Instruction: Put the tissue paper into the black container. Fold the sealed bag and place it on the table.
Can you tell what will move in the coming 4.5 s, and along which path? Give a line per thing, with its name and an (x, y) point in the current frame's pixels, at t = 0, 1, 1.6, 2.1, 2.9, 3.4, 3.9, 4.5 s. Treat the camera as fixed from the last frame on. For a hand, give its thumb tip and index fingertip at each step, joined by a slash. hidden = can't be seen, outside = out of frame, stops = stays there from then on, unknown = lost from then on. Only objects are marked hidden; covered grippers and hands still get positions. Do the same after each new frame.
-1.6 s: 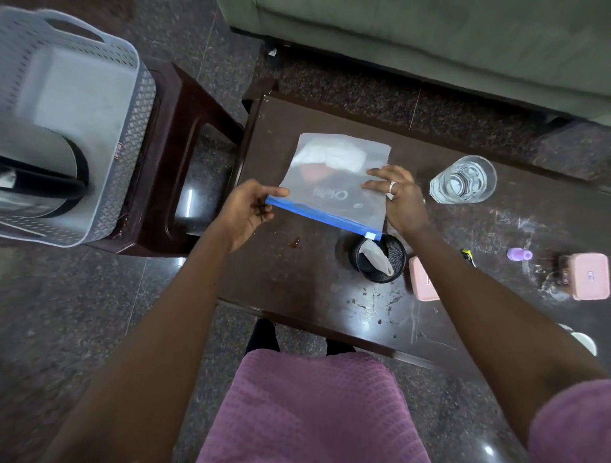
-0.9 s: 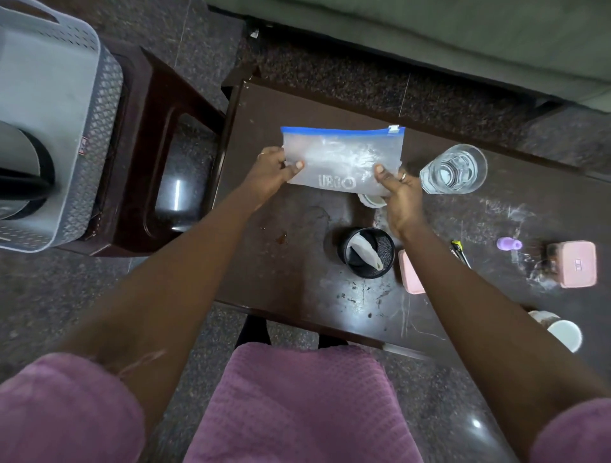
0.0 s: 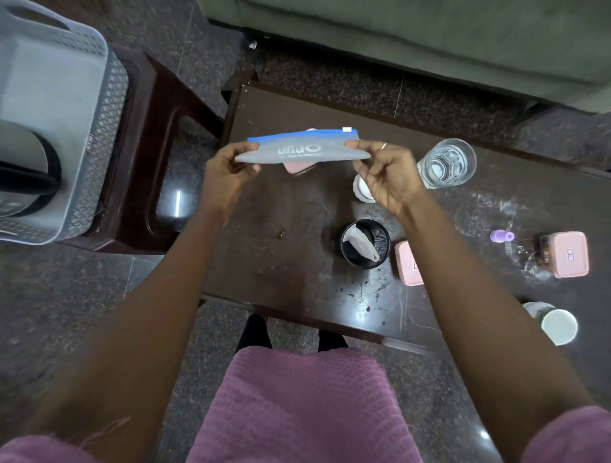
clear zip bag with blue seal: (302, 149) (270, 217) (260, 212) stops
black mesh container: (364, 243) (364, 243) (415, 226) (499, 193) (475, 168) (472, 168) (480, 174) (480, 174)
clear drinking glass: (447, 164) (447, 164) (447, 164) (449, 162) (434, 158) (436, 158) (429, 160) (429, 160)
white mug: (364, 189) (364, 189) (364, 189) (364, 189) (364, 189) (364, 189) (364, 189) (378, 184)
left hand: (255, 172)/(257, 151) (234, 202)/(222, 198) (384, 172)/(378, 142) (454, 192)/(460, 133) (442, 181)/(438, 129) (446, 184)/(442, 128) (418, 211)/(394, 146) (383, 200)/(381, 162)
right hand: (364, 176)/(350, 150) (316, 233)/(340, 209) (397, 250)/(411, 207) (474, 214)/(505, 168) (458, 189)/(484, 140) (453, 189)/(483, 141) (491, 244)/(533, 231) (519, 320)/(543, 305)

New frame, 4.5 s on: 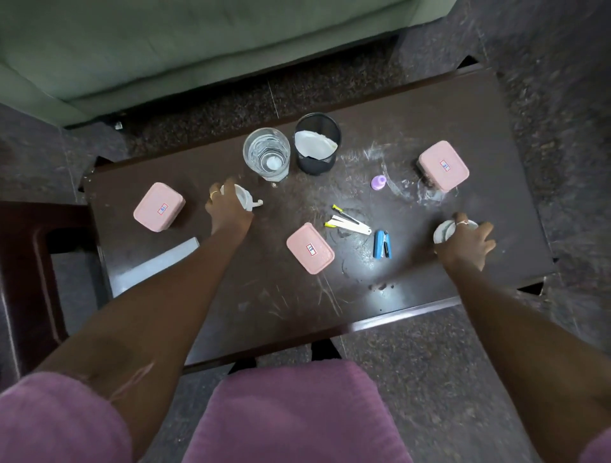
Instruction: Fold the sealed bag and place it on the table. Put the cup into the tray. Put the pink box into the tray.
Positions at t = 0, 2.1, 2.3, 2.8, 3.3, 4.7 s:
white mug: (241, 199) hidden hidden outside stops
white mug: (453, 235) hidden hidden hidden outside outside
pink lidded box: (158, 207) (158, 207) (158, 207) (158, 207) (158, 207) outside
pink lidded box: (310, 248) (310, 248) (310, 248) (310, 248) (310, 248) (67, 206)

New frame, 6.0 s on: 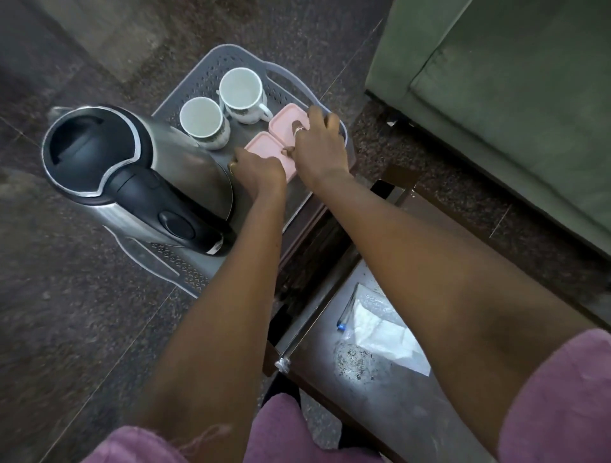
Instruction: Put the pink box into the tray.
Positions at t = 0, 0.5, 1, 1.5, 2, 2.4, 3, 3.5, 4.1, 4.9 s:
pink lidded box: (268, 153) (266, 154) (256, 150) stops
pink lidded box: outside outside outside outside outside outside (506, 380) (381, 233) (253, 197) (251, 198)
left hand: (265, 162)/(244, 154) (257, 163)/(227, 151) (422, 257)/(430, 235) outside outside outside (505, 377)/(501, 370) (356, 241)/(347, 237) (264, 209)/(264, 208) (267, 193)/(268, 182)
right hand: (289, 140)/(301, 125) (312, 138)/(306, 132) (463, 277)/(460, 259) outside outside outside (547, 412)/(537, 410) (419, 243)/(418, 245) (287, 179)/(285, 171) (281, 181)/(276, 177)

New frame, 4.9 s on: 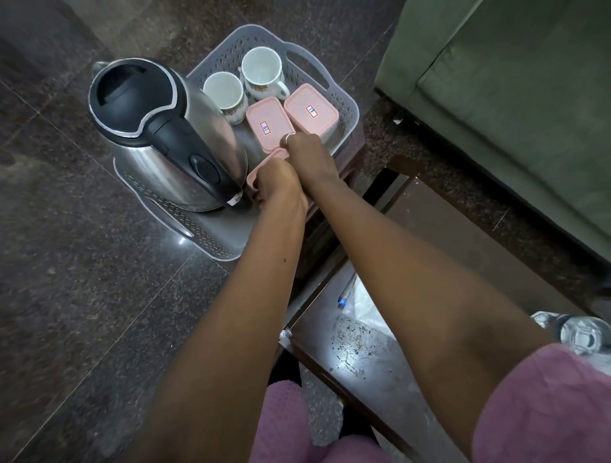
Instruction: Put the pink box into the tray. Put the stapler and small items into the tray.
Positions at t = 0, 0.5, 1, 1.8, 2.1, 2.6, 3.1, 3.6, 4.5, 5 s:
yellow and white stapler: (554, 432) (554, 432) (554, 432) (557, 450) (532, 418) (452, 207) (323, 141) (305, 162) stops
small blue stapler: outside outside outside (534, 445) (526, 432) (426, 243) (343, 118) (311, 156) (316, 145) (316, 145)
left hand: (282, 160)/(284, 150) (360, 227)/(359, 196) (483, 360)/(491, 343) (553, 434)/(551, 423) (523, 409)/(523, 396) (438, 221)/(427, 206) (323, 144)/(321, 150) (280, 148)/(288, 128) (471, 319)/(479, 312) (573, 427)/(575, 415)
right hand: (295, 153)/(290, 150) (376, 231)/(372, 224) (507, 379)/(506, 368) outside/(561, 458) (534, 448)/(536, 436) (430, 246)/(424, 235) (346, 119)/(351, 100) (325, 132)/(320, 123) (480, 330)/(470, 328) (576, 437)/(571, 430)

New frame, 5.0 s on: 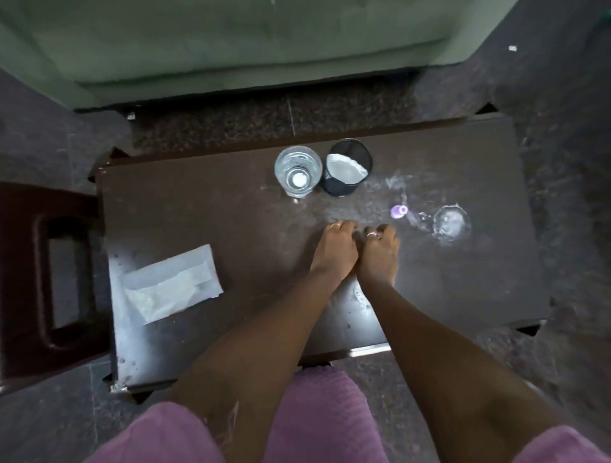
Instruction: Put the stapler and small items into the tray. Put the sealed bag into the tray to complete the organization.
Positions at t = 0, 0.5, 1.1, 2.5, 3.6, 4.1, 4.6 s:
clear zip bag with blue seal: (173, 284) (173, 284) (173, 284) (174, 284) (66, 243) outside outside
small purple bottle: (398, 211) (324, 222) (231, 237) outside stops
left hand: (348, 237)/(353, 226) (372, 228)/(375, 211) (213, 242)/(217, 231) (90, 282)/(90, 264) outside outside outside
right hand: (368, 238)/(370, 234) (396, 226)/(390, 220) (223, 235)/(235, 243) (144, 237)/(153, 228) (69, 206)/(86, 196) outside outside

